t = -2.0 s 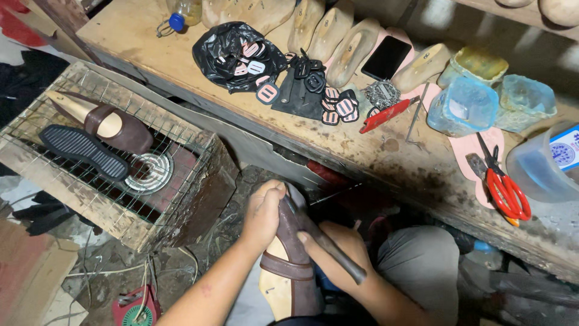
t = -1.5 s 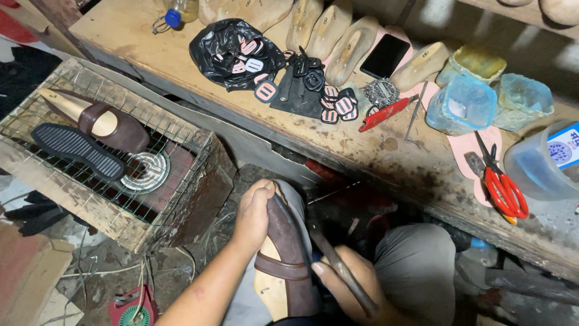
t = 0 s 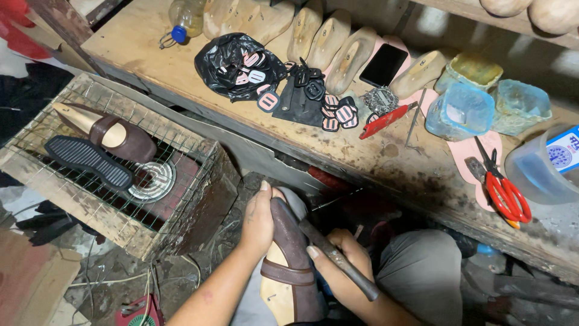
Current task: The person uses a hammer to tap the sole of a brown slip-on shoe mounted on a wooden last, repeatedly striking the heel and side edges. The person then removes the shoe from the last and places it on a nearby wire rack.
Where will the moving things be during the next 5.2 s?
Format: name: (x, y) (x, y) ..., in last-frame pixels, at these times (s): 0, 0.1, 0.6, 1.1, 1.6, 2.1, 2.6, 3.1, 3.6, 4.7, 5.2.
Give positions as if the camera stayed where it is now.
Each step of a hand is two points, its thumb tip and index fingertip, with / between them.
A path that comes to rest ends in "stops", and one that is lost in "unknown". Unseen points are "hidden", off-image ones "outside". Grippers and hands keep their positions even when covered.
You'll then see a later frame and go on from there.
cobbler's hammer: (337, 259) (325, 250) (326, 245) (308, 212) (325, 221) (333, 261) (311, 183) (369, 249) (344, 256) (342, 256) (338, 226)
brown strapped shoe on wooden last: (288, 264) (289, 265) (289, 265) (290, 263) (287, 264) (286, 267) (299, 276) (299, 231) (301, 231) (309, 229) (314, 239)
left hand: (262, 184)/(283, 206) (265, 184)/(284, 205) (269, 186)/(286, 206) (265, 183)/(287, 203) (287, 204)/(283, 202) (270, 196)/(277, 203) (295, 201)/(306, 198) (322, 243)/(306, 209) (317, 241)/(312, 210) (332, 241)/(316, 207) (333, 248)/(317, 209)
right hand: (311, 253)/(321, 249) (307, 247)/(316, 244) (304, 242)/(314, 244) (294, 217)/(294, 199) (310, 221)/(317, 213) (309, 265)/(322, 263) (287, 186)/(299, 181) (339, 250)/(347, 243) (311, 244)/(327, 247) (316, 236)/(332, 240) (316, 218)/(329, 217)

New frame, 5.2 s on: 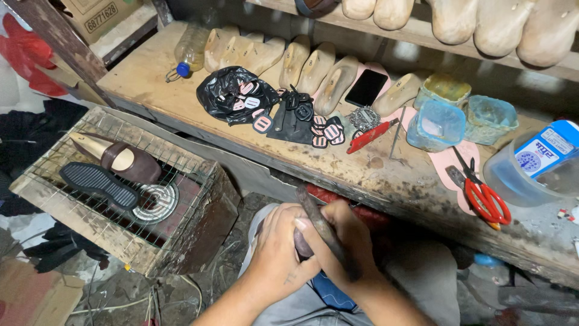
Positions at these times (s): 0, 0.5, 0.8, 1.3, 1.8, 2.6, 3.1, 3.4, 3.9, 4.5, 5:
cobbler's hammer: (327, 234) (331, 242) (328, 215) (344, 262) (327, 263) (325, 268) (322, 231) (329, 199) (349, 201) (339, 228) (364, 209)
brown strapped shoe on wooden last: (304, 245) (291, 234) (300, 235) (290, 225) (290, 227) (285, 225) (284, 224) (301, 233) (271, 214) (270, 222) (278, 245)
left hand: (322, 254)/(306, 217) (305, 247)/(290, 209) (315, 246)/(302, 209) (305, 239)/(297, 208) (300, 240)/(297, 209) (299, 245)/(293, 211) (295, 236)/(289, 201) (312, 250)/(300, 204) (264, 163)/(278, 185) (257, 171)/(281, 205) (265, 200)/(291, 207)
right hand: (306, 226)/(319, 226) (308, 241)/(316, 232) (305, 212)/(315, 210) (313, 248)/(329, 247) (308, 245)/(325, 253) (301, 244)/(320, 248) (297, 222)/(299, 215) (301, 200)/(310, 200) (348, 206)/(352, 187) (299, 237)/(304, 225) (321, 225)/(331, 220)

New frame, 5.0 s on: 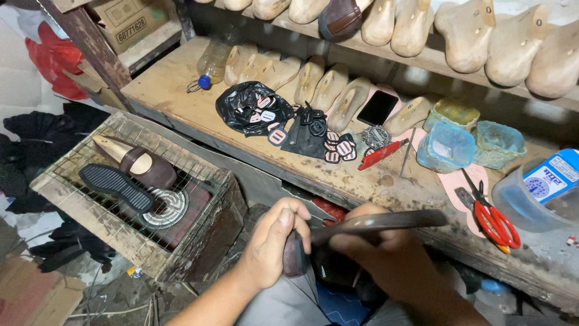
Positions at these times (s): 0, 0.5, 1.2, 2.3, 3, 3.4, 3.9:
cobbler's hammer: (380, 223) (361, 207) (415, 203) stops
brown strapped shoe on wooden last: (294, 254) (261, 218) (261, 244) (319, 231) (280, 244) (277, 250) (282, 254)
left hand: (284, 209)/(307, 217) (256, 186)/(244, 176) (212, 190)/(216, 176) (283, 219)/(258, 172) (236, 183)/(255, 185) (265, 198)/(265, 196) (278, 202)/(274, 198)
right hand: (336, 237)/(345, 233) (357, 213)/(363, 204) (387, 195)/(392, 180) (366, 247)/(340, 226) (315, 270)/(310, 243) (284, 232)/(285, 217) (294, 234)/(296, 218)

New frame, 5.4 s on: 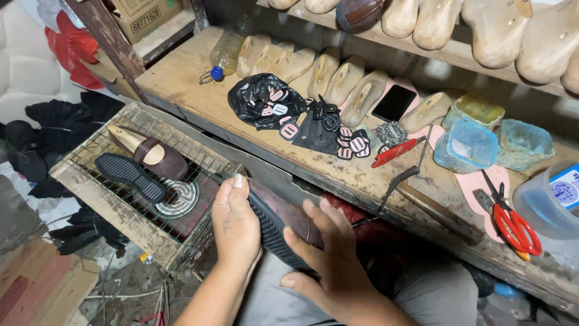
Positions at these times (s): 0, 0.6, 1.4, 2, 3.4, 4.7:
brown strapped shoe on wooden last: (285, 226) (281, 223) (294, 218) (330, 199) (348, 192) (471, 21)
left hand: (238, 180)/(256, 188) (225, 176)/(247, 179) (234, 171)/(221, 143) (302, 212)/(285, 180) (306, 221)/(299, 200) (298, 221)/(299, 219)
right hand: (285, 280)/(288, 233) (297, 276)/(300, 257) (330, 274)/(311, 232) (360, 262)/(345, 212) (378, 252)/(372, 211) (393, 152)/(388, 143)

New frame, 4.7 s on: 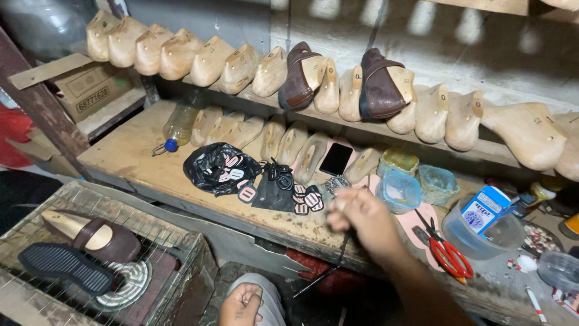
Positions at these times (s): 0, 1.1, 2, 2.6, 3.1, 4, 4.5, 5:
brown strapped shoe on wooden last: (95, 235) (82, 236) (133, 263) (296, 322) (301, 323) (273, 297) (248, 294) (247, 296)
black ribbed rubber sole: (67, 267) (67, 267) (67, 267) (67, 267) (110, 260) (360, 300) (296, 310) (270, 312)
left hand: (265, 284)/(266, 282) (146, 240)/(82, 226) (89, 276)/(83, 273) (140, 259)/(92, 262) (104, 271)/(107, 254) (254, 277)/(244, 251) (240, 274)/(233, 243) (255, 295)/(245, 250)
right hand: (342, 204)/(337, 197) (241, 301)/(236, 289) (249, 303)/(243, 259) outside/(314, 298) (323, 311)/(319, 291) outside/(340, 307) (318, 318)/(306, 299) (281, 303)/(277, 300)

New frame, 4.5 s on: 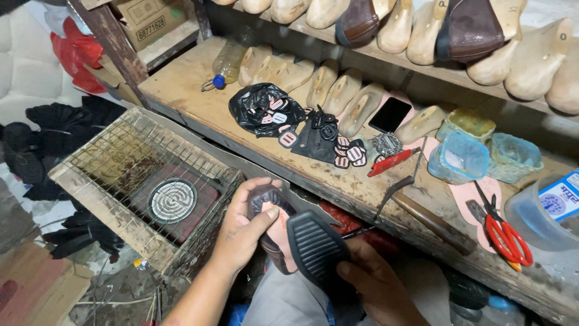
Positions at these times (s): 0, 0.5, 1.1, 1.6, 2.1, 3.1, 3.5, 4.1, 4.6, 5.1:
brown strapped shoe on wooden last: (276, 228) (277, 230) (276, 232) (273, 230) (273, 233) (254, 233) (250, 236) (281, 240) (283, 240) (292, 263)
black ribbed rubber sole: (321, 255) (296, 252) (292, 250) (290, 248) (289, 250) (258, 219) (252, 223) (285, 265) (287, 255) (306, 278)
left hand: (271, 212)/(267, 182) (283, 233)/(279, 189) (286, 227)/(278, 193) (284, 227)/(275, 192) (281, 224)/(276, 194) (224, 186)/(230, 188) (229, 197)/(228, 195) (260, 300)/(263, 251) (280, 273)/(267, 253) (287, 291)/(282, 266)
right hand: (342, 267)/(332, 248) (307, 247)/(304, 243) (305, 247)/(300, 239) (303, 247)/(299, 239) (302, 246)/(298, 240) (284, 265)/(292, 231) (281, 273)/(286, 234) (323, 250)/(327, 231) (316, 227)/(316, 217) (313, 241)/(310, 225)

